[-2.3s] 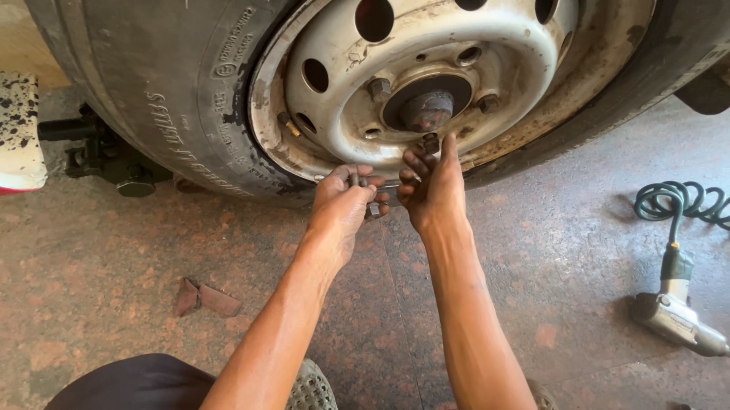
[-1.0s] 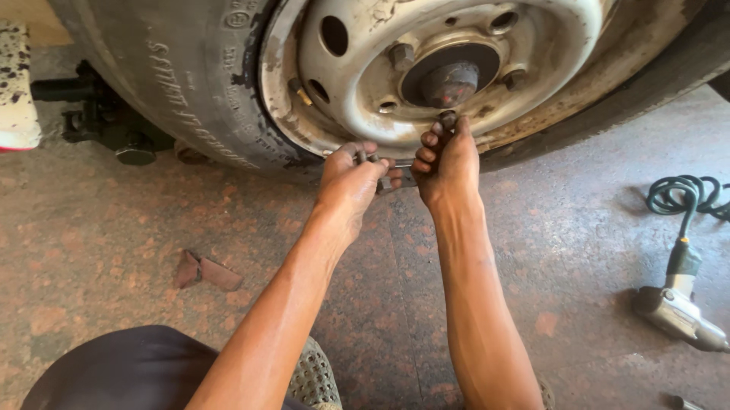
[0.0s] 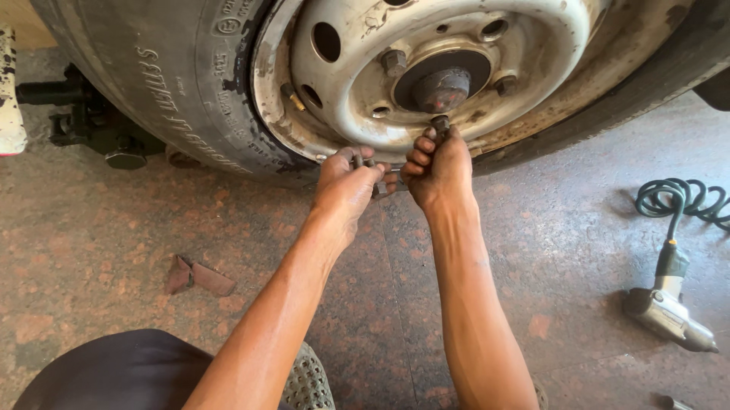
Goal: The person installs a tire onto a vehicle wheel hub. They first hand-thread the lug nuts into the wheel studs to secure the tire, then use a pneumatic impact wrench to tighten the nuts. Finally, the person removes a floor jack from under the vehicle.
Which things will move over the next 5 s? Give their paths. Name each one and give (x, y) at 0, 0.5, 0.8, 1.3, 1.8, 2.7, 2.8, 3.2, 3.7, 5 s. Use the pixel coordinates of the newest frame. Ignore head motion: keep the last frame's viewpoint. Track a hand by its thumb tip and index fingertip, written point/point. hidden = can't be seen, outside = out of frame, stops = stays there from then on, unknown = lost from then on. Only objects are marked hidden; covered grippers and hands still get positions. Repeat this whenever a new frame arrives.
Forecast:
dark steel lug bolt: (360, 163) (362, 159) (364, 157) (371, 162) (369, 162) (383, 154) (384, 153) (405, 129) (407, 117) (403, 120)
left hand: (382, 167)/(378, 151) (380, 171)/(374, 154) (383, 174)/(377, 154) (394, 164)/(392, 165) (390, 166)/(388, 160) (383, 139)/(380, 143) (385, 136)/(379, 143) (370, 142)/(375, 148) (368, 141)/(374, 147) (353, 158)/(356, 143)
right hand: (458, 124)/(431, 132) (457, 119)/(438, 128) (461, 118)/(436, 128) (459, 122)/(433, 133) (455, 130)/(433, 140) (388, 156)/(385, 145) (381, 160)/(388, 144) (397, 139)/(415, 128) (411, 126)/(406, 136) (413, 128)/(398, 132)

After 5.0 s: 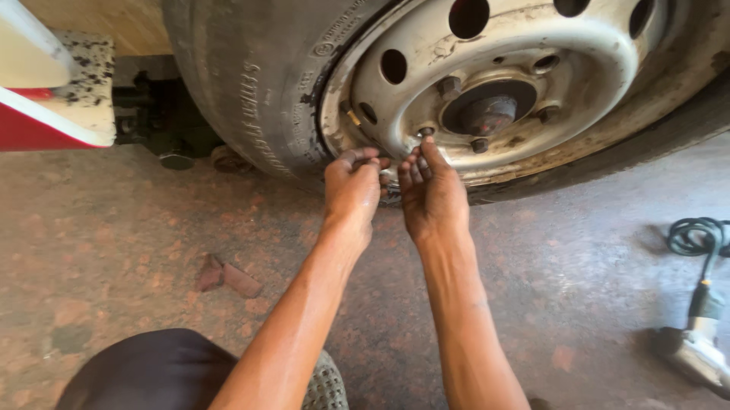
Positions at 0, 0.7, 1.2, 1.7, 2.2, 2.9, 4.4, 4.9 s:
dark steel lug bolt: (427, 136) (427, 137) (425, 137) (419, 143) (413, 149) (417, 147) (423, 141) (427, 132)
dark steel lug bolt: hidden hidden hidden (423, 159) (530, 93) (532, 78) (538, 80) (549, 64)
left hand: (376, 168)/(380, 155) (376, 155)/(380, 162) (378, 147)/(383, 161) (415, 135)/(429, 149) (412, 152)/(426, 170) (434, 149)/(430, 181) (423, 168)/(433, 148) (428, 132)/(444, 156)
right hand: (436, 144)/(421, 146) (445, 137)/(422, 144) (439, 145)/(405, 155) (428, 163)/(425, 153) (523, 112)/(547, 91) (537, 87)/(582, 67) (558, 66)/(539, 93) (558, 78)/(537, 100)

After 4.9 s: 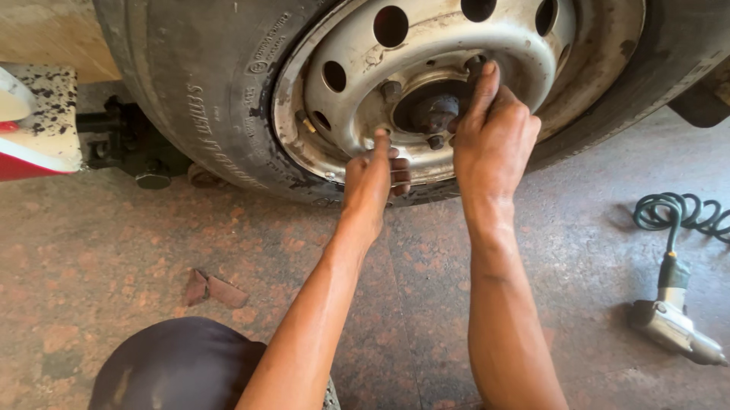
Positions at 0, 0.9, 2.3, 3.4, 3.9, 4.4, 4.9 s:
left hand: (381, 136)/(399, 158) (374, 149)/(392, 165) (398, 145)/(372, 156) (386, 146)/(377, 133) (393, 147)/(395, 177) (391, 139)/(398, 163) (394, 150)/(379, 177)
right hand: (485, 78)/(473, 99) (473, 70)/(484, 82) (489, 76)/(474, 100) (494, 69)/(490, 103) (474, 68)/(496, 87) (485, 64)/(488, 82) (481, 70)/(505, 82)

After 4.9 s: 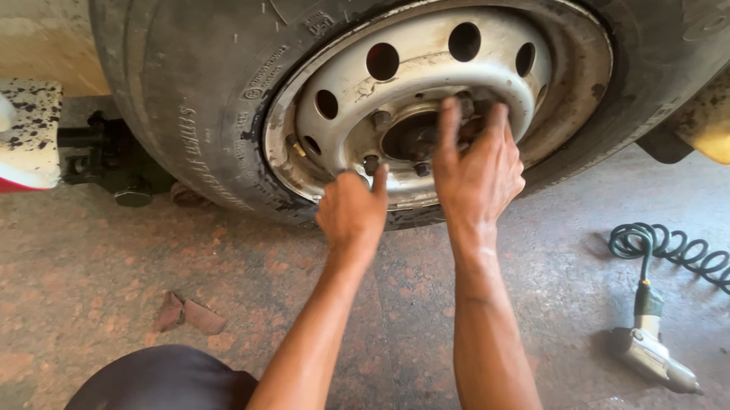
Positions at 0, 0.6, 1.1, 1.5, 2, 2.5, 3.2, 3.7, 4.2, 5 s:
dark steel lug bolt: (372, 165) (365, 174) (371, 173) (370, 169) (366, 170) (368, 170) (365, 165) (327, 172) (329, 168) (343, 164)
dark steel lug bolt: (464, 105) (450, 109) (458, 108) (456, 105) (451, 106) (452, 107) (450, 108) (424, 104) stops
left hand: (383, 170)/(368, 196) (394, 185)/(387, 209) (381, 183)/(365, 195) (389, 177)/(362, 180) (379, 181)/(358, 184) (386, 168)/(361, 170) (363, 173)/(357, 165) (351, 165)/(344, 148) (334, 155)/(329, 150) (329, 151)/(323, 148)
right hand: (466, 99)/(489, 108) (460, 106)/(467, 124) (462, 101)/(470, 112) (468, 95)/(472, 119) (467, 102)/(476, 120) (471, 101)/(466, 118) (474, 108)/(449, 150) (359, 175)/(373, 154) (369, 154)/(339, 155) (375, 148)/(339, 145)

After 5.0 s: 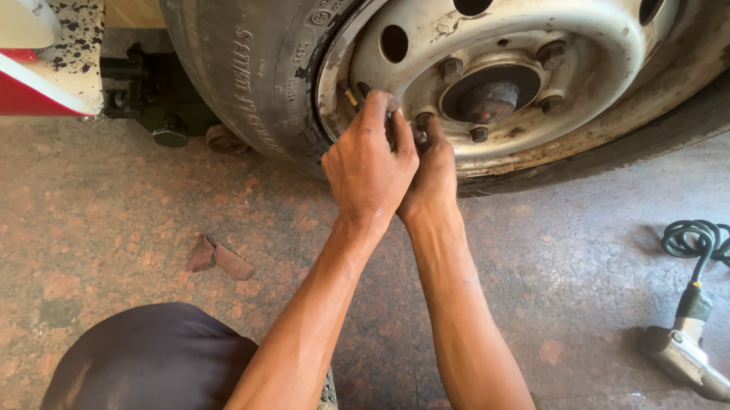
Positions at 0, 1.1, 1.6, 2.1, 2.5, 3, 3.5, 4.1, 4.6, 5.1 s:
dark steel lug bolt: (424, 122) (424, 123) (469, 114) stops
deep steel socket: hidden hidden hidden outside (644, 399) (452, 281) (414, 273) (536, 214) (569, 209) (550, 208)
silver pneumatic impact wrench with coiled hose: (682, 355) (682, 355) (682, 355) (682, 355) (682, 355) (682, 355) (726, 367) hidden hidden outside
left hand: (397, 111)/(390, 106) (398, 117)/(389, 112) (397, 117)/(383, 118) (426, 242)/(424, 241) (482, 345)/(476, 351) (445, 270)/(450, 268) (391, 247)/(403, 250) (497, 175)/(510, 193) (534, 165)/(551, 181) (527, 174)/(537, 187)
right hand: (436, 118)/(396, 110) (431, 128)/(412, 115) (417, 131)/(388, 124) (610, 354)/(618, 346) (624, 383)/(631, 389) (661, 351)/(643, 313) unknown

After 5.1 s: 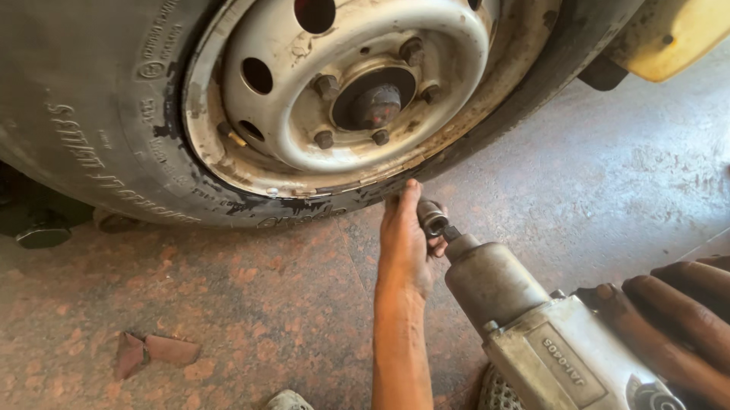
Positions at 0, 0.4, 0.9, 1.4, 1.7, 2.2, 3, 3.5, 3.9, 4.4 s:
deep steel socket: (430, 216) (434, 223) (435, 226) (374, 213) (369, 179) (380, 174) (375, 160) (372, 161) (369, 160) (365, 163)
silver pneumatic impact wrench with coiled hose: (561, 353) (548, 351) (542, 343) (438, 314) (432, 297) (417, 295) (402, 260) (386, 257) (387, 260) (392, 273)
left hand: (412, 183)/(426, 192) (419, 188)/(425, 202) (411, 191)/(412, 188) (380, 211)/(401, 213) (378, 180)/(400, 187) (389, 175)/(407, 190) (380, 170)/(405, 180) (382, 164)/(403, 183) (386, 163)/(400, 182) (384, 160)/(392, 179)
right hand: (605, 378)/(597, 294) (591, 369)/(576, 301) (584, 315)/(567, 276) (517, 287)/(472, 240) (496, 330)/(448, 245) (465, 325)/(453, 250) (480, 261)/(459, 232) (486, 263)/(458, 235) (491, 263)/(458, 235) (489, 257)/(456, 232)

